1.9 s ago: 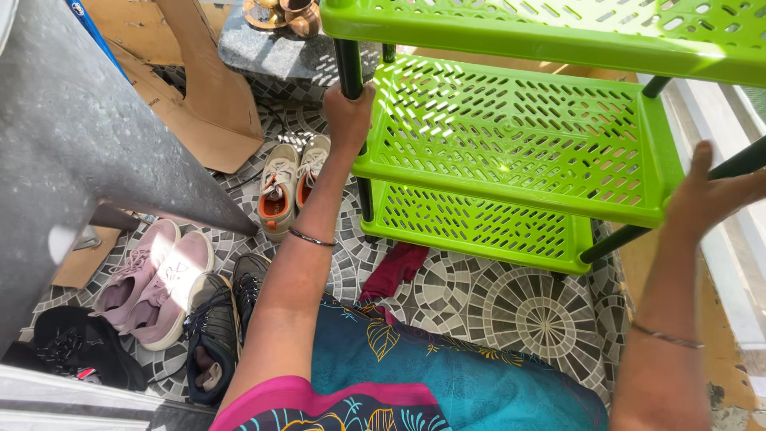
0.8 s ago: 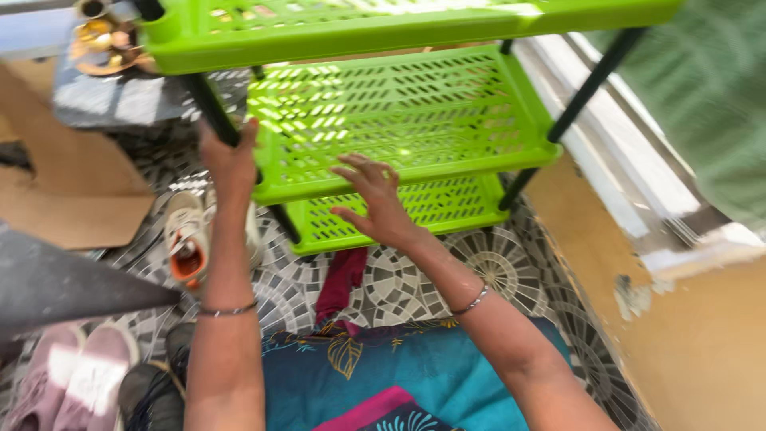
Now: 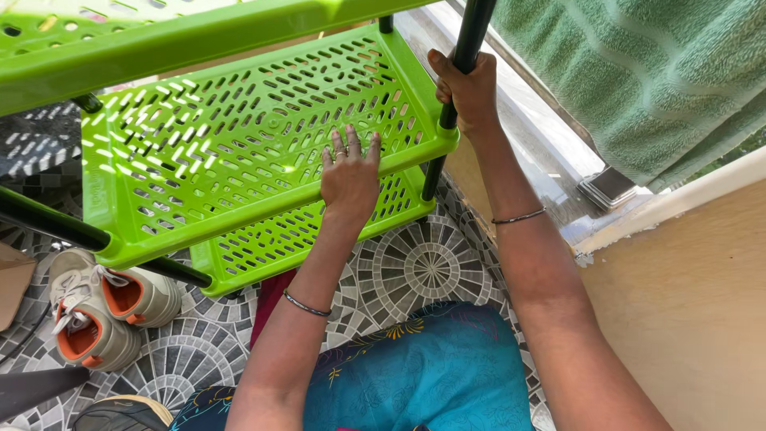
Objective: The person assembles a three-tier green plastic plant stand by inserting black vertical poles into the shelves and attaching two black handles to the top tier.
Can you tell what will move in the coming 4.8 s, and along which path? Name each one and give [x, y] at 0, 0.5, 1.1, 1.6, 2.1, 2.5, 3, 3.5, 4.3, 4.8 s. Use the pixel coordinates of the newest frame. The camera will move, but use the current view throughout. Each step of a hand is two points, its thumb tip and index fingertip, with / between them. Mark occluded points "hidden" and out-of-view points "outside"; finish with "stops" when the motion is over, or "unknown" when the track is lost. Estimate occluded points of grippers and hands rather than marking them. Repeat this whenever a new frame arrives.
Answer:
green three-tier plastic stand: [266, 138] [273, 145] [270, 150] [291, 137] [280, 161] [280, 157] [262, 136] [261, 142] [216, 157] [214, 125]
left hand: [365, 165]/[373, 135] [364, 173]/[371, 137] [365, 176]/[372, 144] [243, 271]/[208, 275] [202, 271]/[177, 265] [203, 265]/[200, 273] [211, 268]/[181, 279] [320, 255]/[319, 246] [336, 147]/[322, 117] outside
right hand: [433, 57]/[454, 82] [448, 144]/[455, 123] [412, 173]/[418, 176] [416, 188]/[435, 167] [424, 183]/[445, 161] [428, 163]/[433, 168] [409, 210]/[430, 186] [412, 209]/[434, 184] outside outside

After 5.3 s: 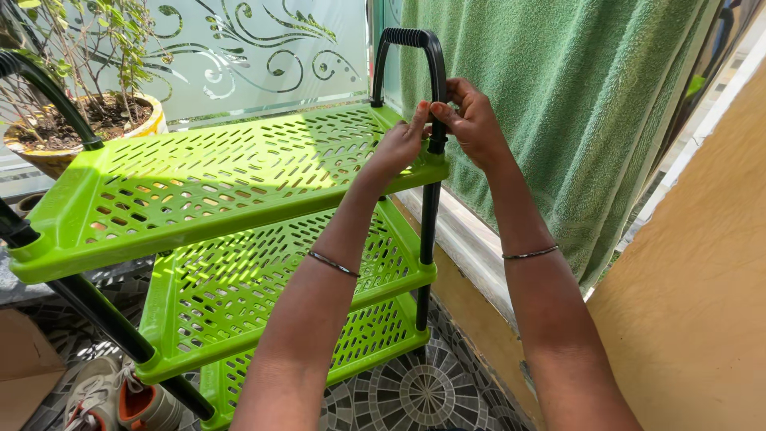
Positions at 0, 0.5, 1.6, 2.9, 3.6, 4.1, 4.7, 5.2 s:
green three-tier plastic stand: [275, 245] [278, 247] [273, 255] [262, 256] [269, 251] [267, 254] stops
left hand: [421, 107]/[426, 133] [428, 114]/[426, 143] [436, 155]/[432, 142] [412, 180]/[407, 166] [446, 101]/[442, 98] [460, 130]/[449, 138] [457, 136]/[444, 142] [450, 146]/[437, 144]
right hand: [434, 104]/[434, 93] [435, 107]/[436, 92] [425, 70]/[423, 71] [431, 68]/[433, 83] [450, 56]/[441, 79] [396, 39]/[404, 19] [380, 58]/[378, 17] [384, 44]/outside

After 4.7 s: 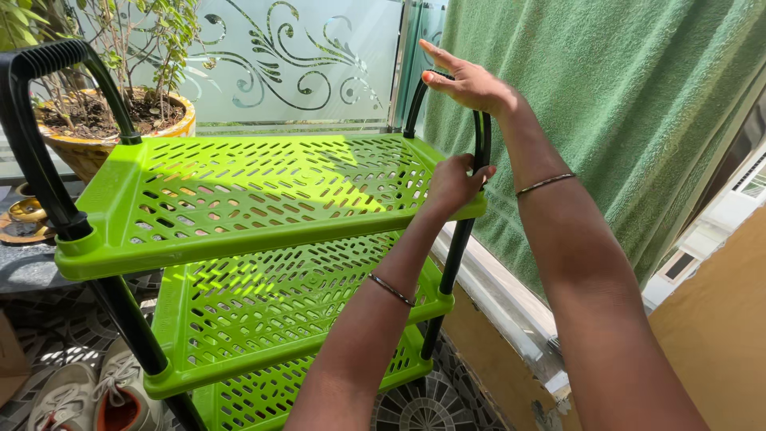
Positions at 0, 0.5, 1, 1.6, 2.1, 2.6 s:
black U-shaped handle: [452, 81] [448, 79] [454, 88] [472, 68] [450, 73] [464, 86]
left hand: [495, 168]/[479, 173] [486, 177]/[471, 174] [478, 188]/[466, 174] [500, 181]/[473, 148] [490, 163]/[475, 161] [499, 194]/[481, 181]
right hand: [430, 86]/[430, 48] [432, 73]/[442, 29] [469, 80]/[464, 77] [496, 55]/[485, 54] [425, 57]/[417, 38] [468, 75]/[468, 48]

